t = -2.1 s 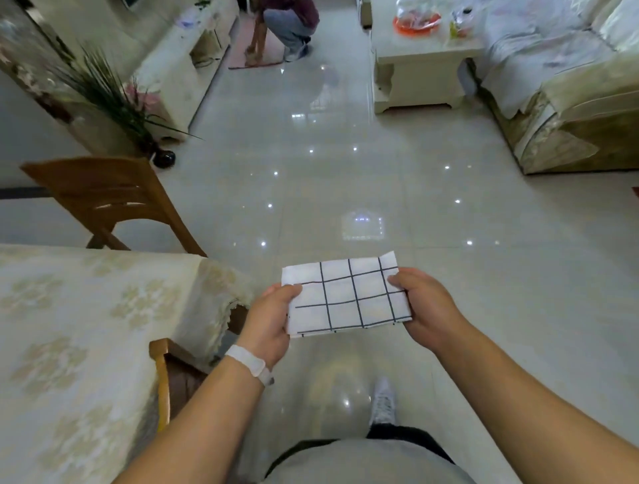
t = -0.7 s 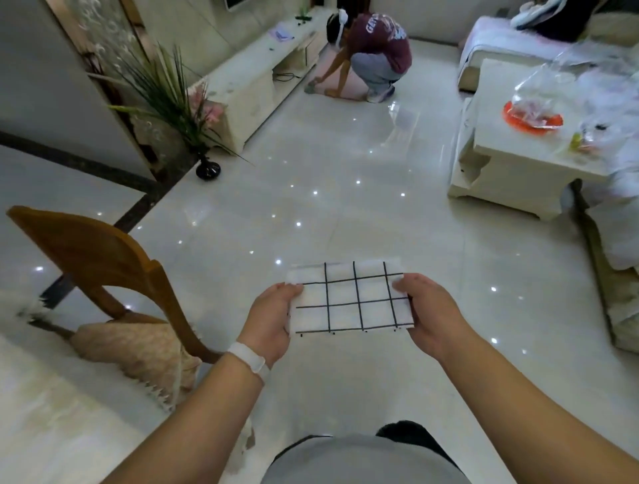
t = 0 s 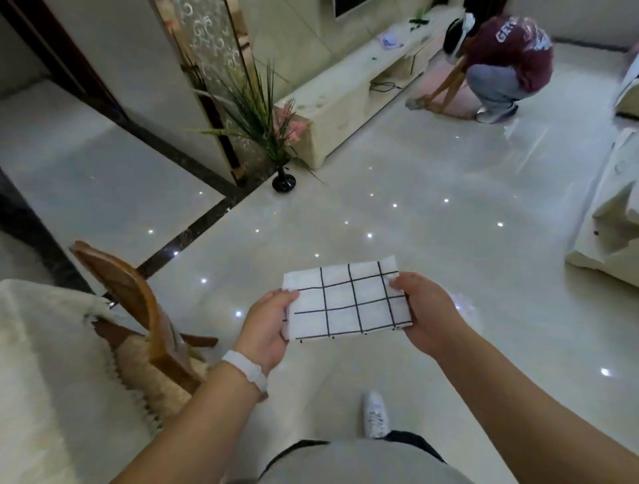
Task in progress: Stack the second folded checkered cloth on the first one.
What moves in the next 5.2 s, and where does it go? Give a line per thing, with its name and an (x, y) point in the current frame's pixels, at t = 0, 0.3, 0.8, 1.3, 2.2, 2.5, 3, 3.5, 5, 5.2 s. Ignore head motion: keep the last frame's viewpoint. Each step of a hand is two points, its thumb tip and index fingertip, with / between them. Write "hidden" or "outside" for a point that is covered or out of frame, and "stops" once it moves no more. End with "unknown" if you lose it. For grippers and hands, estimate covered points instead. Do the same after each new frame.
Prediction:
folded white checkered cloth: (346, 299) (326, 252) (259, 205) (194, 157) (128, 147) (92, 169) outside outside outside outside
left hand: (298, 297)/(299, 295) (286, 254)/(286, 254) (221, 210)/(225, 213) (159, 165)/(161, 166) (103, 154)/(106, 161) (64, 174)/(73, 190) outside outside outside outside
right hand: (390, 284)/(385, 276) (365, 231)/(359, 225) (278, 181)/(274, 177) (206, 130)/(204, 132) (130, 117)/(124, 117) (90, 138)/(86, 142) outside outside outside outside

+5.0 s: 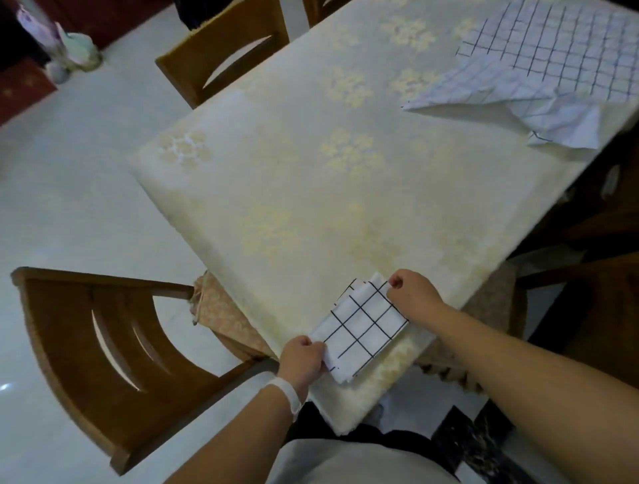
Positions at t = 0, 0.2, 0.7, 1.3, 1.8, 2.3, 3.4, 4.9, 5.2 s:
left hand: (320, 353)/(314, 353) (320, 350)/(314, 352) (290, 317)/(291, 323) (219, 373)/(228, 374) outside outside outside outside outside
right hand: (390, 289)/(391, 286) (390, 288)/(391, 286) (398, 276)/(397, 275) (304, 353)/(303, 333) outside/(92, 455) outside outside outside outside

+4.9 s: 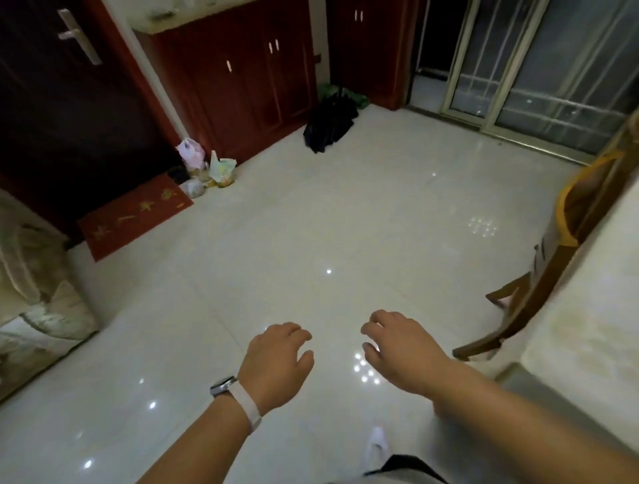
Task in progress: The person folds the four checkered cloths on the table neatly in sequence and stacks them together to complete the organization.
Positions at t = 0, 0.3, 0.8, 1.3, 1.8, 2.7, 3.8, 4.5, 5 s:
left hand: (313, 347)/(313, 332) (353, 273)/(352, 263) (360, 198)/(366, 197) (379, 144)/(385, 146) (441, 114)/(445, 117) (518, 60)/(519, 67) (630, 27)/(629, 35) outside outside
right hand: (364, 342)/(362, 329) (401, 274)/(399, 268) (400, 205)/(403, 206) (421, 148)/(428, 149) (476, 123)/(480, 127) (542, 67)/(548, 72) outside outside outside

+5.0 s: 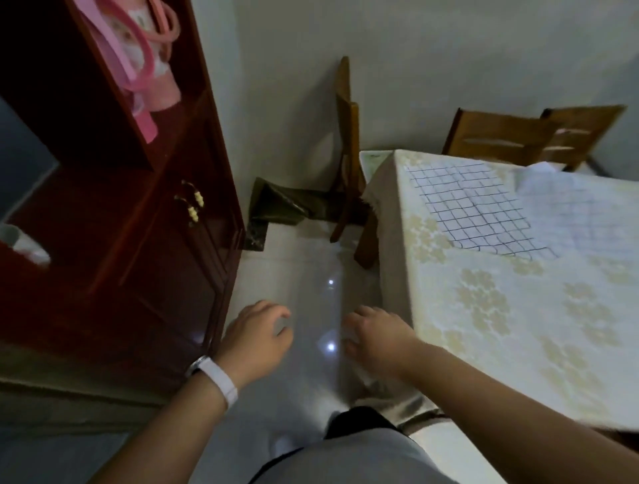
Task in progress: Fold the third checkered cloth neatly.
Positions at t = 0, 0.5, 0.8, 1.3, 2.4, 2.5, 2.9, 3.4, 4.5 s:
white cloth with black grid: (471, 208) (471, 208) (471, 208) (471, 208) (471, 190) (472, 191) (474, 191) (475, 182) (463, 184)
left hand: (287, 328)/(287, 317) (329, 255)/(329, 251) (349, 206)/(351, 203) (406, 179)/(410, 179) (420, 179)/(426, 183) (420, 179)/(424, 183) (413, 177)/(410, 181) (410, 171)/(411, 173) (428, 215)/(436, 222)
right hand: (342, 339)/(346, 323) (378, 273)/(386, 274) (395, 231)/(397, 232) (443, 212)/(447, 214) (451, 233)/(460, 235) (450, 239)/(459, 240) (456, 248)/(462, 245) (468, 257)/(476, 249) (411, 263)/(422, 265)

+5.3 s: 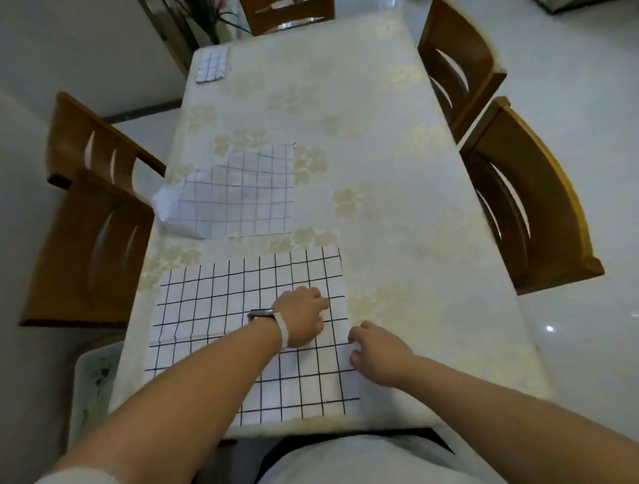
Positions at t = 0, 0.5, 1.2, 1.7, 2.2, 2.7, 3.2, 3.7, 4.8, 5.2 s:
white cloth with black grid: (250, 337) (250, 337) (245, 331) (275, 335) (215, 347) (201, 340) (228, 338) (232, 337) (245, 345) (245, 345)
left hand: (324, 315)/(326, 305) (339, 277)/(353, 275) (325, 268)/(341, 270) (328, 236)/(337, 241) (247, 251)/(255, 251) (171, 300)/(175, 299) (176, 319)/(189, 311) (177, 317)/(191, 309) (277, 269)/(280, 266) (275, 262)/(287, 263)
right hand: (352, 349)/(349, 336) (339, 336)/(354, 334) (341, 331)/(344, 335) (379, 323)/(382, 331) (269, 337)/(274, 345) (179, 383)/(184, 383) (196, 385)/(206, 383) (186, 388)/(210, 385) (293, 354)/(296, 361) (296, 359)/(298, 365)

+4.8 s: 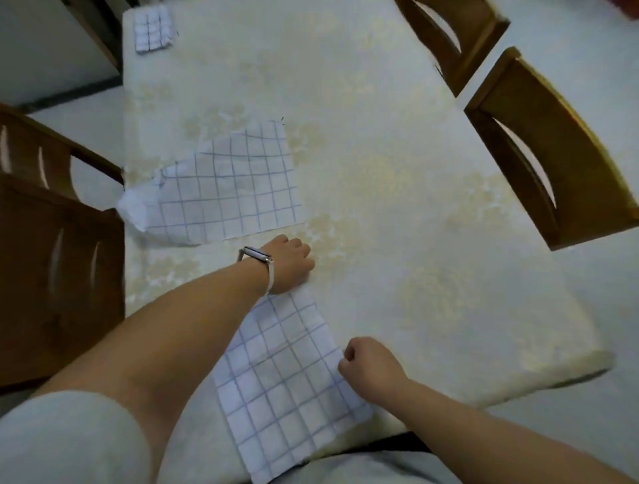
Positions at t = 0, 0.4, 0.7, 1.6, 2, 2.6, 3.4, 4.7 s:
white cloth with black grid: (283, 364) (283, 364) (283, 364) (280, 356) (277, 349) (272, 351) (255, 400) (281, 397)
left hand: (304, 268)/(303, 263) (298, 260)/(310, 258) (295, 257)/(309, 252) (246, 291)/(234, 266) (250, 285)/(235, 265) (227, 276)/(224, 287) (200, 351)/(200, 354) (259, 444)/(254, 435)
right hand: (344, 360)/(352, 367) (348, 364)/(354, 371) (347, 361)/(352, 365) (273, 288)/(264, 268) (268, 279)/(264, 250) (287, 254)/(283, 251) (293, 324)/(296, 323) (331, 435)/(335, 416)

